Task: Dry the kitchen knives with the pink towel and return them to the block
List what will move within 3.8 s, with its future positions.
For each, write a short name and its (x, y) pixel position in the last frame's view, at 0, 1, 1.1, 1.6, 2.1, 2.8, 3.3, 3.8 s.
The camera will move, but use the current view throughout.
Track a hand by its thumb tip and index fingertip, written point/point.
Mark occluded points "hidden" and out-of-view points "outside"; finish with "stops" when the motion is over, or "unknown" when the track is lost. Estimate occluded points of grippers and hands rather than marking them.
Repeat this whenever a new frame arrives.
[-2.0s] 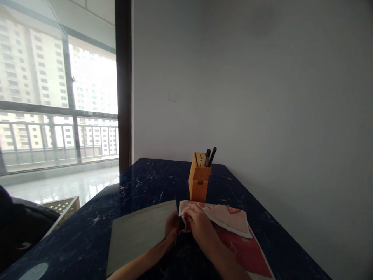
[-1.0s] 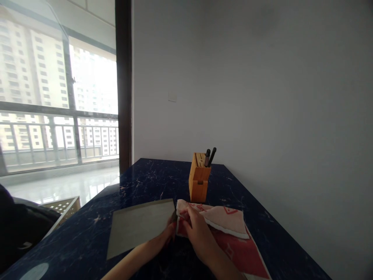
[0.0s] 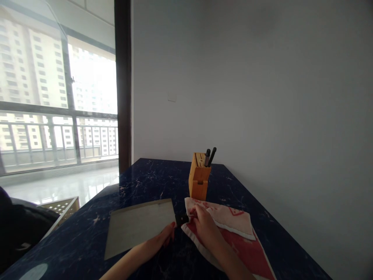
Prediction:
pink and red patterned towel: (230, 233) (228, 234) (230, 234) (228, 235) (232, 235) (238, 235) stops
right hand: (196, 220)/(189, 215) (195, 217)/(187, 214) (197, 216)/(191, 213) (190, 223)/(183, 217) (201, 214)/(195, 211) (206, 213)/(200, 210) (207, 214)/(202, 210) (200, 218)/(194, 214)

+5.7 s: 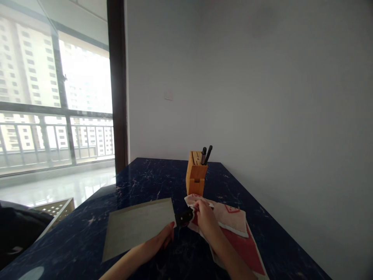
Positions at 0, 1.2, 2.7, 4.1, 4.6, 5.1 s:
cleaver with black handle: (156, 219) (153, 212) (161, 207) stops
left hand: (173, 222)/(170, 244) (163, 212)/(166, 233) (157, 206)/(157, 203) (160, 209)/(160, 207) (162, 211)/(161, 209) (162, 211)/(162, 210)
right hand: (199, 211)/(192, 209) (182, 219)/(177, 211) (182, 221)/(185, 215) (209, 216)/(201, 201) (210, 205)/(206, 203) (198, 206)/(192, 201)

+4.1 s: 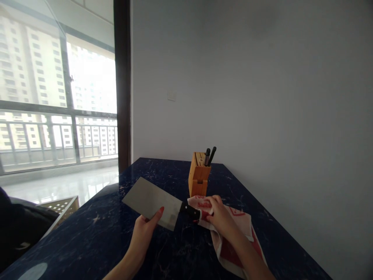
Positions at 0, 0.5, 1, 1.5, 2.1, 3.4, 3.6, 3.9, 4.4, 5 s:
cleaver with black handle: (163, 208) (164, 206) (164, 208) (166, 209) (166, 209) (169, 208) (167, 208) (167, 211) stops
left hand: (163, 209)/(163, 207) (166, 211)/(165, 209) (166, 211)/(165, 210) (169, 214)/(168, 212) (170, 215)/(169, 212) (174, 215)/(172, 209) (172, 213)/(169, 209) stops
right hand: (212, 217)/(204, 202) (212, 206)/(208, 204) (200, 207)/(194, 202) (198, 206)/(191, 206) (197, 209)/(193, 209) (197, 203)/(195, 202) (196, 205)/(192, 200) (196, 208)/(191, 200) (196, 209)/(191, 199) (196, 212)/(189, 201)

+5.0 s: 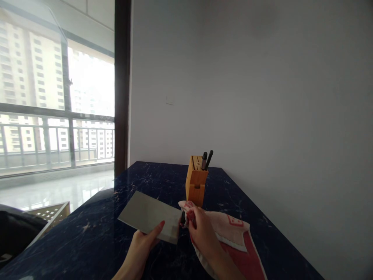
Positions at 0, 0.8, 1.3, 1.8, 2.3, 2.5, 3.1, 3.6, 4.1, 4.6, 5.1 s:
left hand: (166, 221)/(164, 218) (166, 221)/(162, 216) (167, 221)/(162, 214) (167, 222)/(162, 215) (167, 223)/(163, 216) (168, 224)/(164, 217) (166, 222)/(161, 215) (168, 222)/(163, 215) (170, 225)/(168, 217) (166, 222)/(160, 213) (164, 221)/(157, 212)
right hand: (192, 219)/(185, 207) (192, 220)/(185, 212) (195, 218)/(187, 209) (196, 216)/(191, 212) (194, 215)/(190, 211) (194, 215)/(190, 212) (195, 216)/(191, 214) (192, 219)/(185, 217) (194, 212)/(186, 205) (199, 212)/(196, 213) (206, 213)/(203, 213)

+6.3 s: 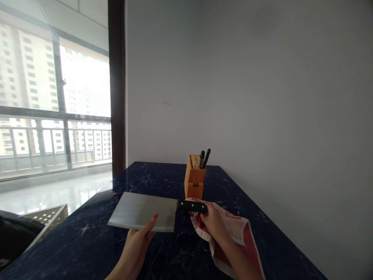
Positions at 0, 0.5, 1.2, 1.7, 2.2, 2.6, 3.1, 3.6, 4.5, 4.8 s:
cleaver with black handle: (159, 213) (161, 210) (206, 137) (201, 137) (198, 133) (201, 134) (192, 149) (189, 160) stops
pink and red patterned towel: (230, 237) (219, 228) stops
left hand: (156, 218)/(154, 210) (155, 215)/(155, 208) (163, 245)/(171, 249) (155, 251)/(161, 256) (156, 253)/(162, 258) (157, 254)/(162, 257) (157, 255)/(162, 256) (157, 255)/(162, 257) stops
right hand: (204, 212)/(198, 206) (203, 199)/(198, 195) (240, 107)/(237, 111) (213, 104)/(215, 107) (205, 100)/(208, 101) (208, 102)/(210, 104) (192, 122)/(198, 123) (187, 144)/(193, 145) (198, 157)/(201, 149) (200, 156)/(201, 157)

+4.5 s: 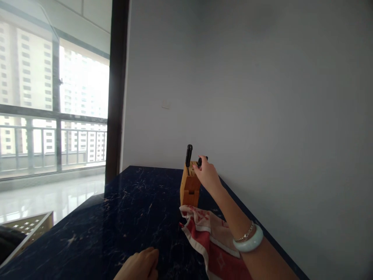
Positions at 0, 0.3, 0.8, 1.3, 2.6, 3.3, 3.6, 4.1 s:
pink and red patterned towel: (215, 240) (215, 240) (215, 240) (215, 240) (221, 243) (224, 242) stops
slim knife with steel and black handle: (198, 166) (199, 165) (199, 166) (215, 146) (150, 223) (162, 237) stops
left hand: (149, 267)/(156, 272) (150, 267)/(156, 272) (148, 268)/(154, 273) (148, 267)/(154, 273) (159, 234)/(156, 244) (161, 247)/(157, 259) (160, 246)/(156, 254) (158, 238)/(157, 247)
right hand: (195, 165)/(199, 157) (197, 164)/(198, 165) (198, 155)/(198, 160) (230, 125)/(224, 128) (196, 239)/(189, 230) (201, 231)/(196, 223) (193, 222)/(190, 210) (197, 216)/(194, 215)

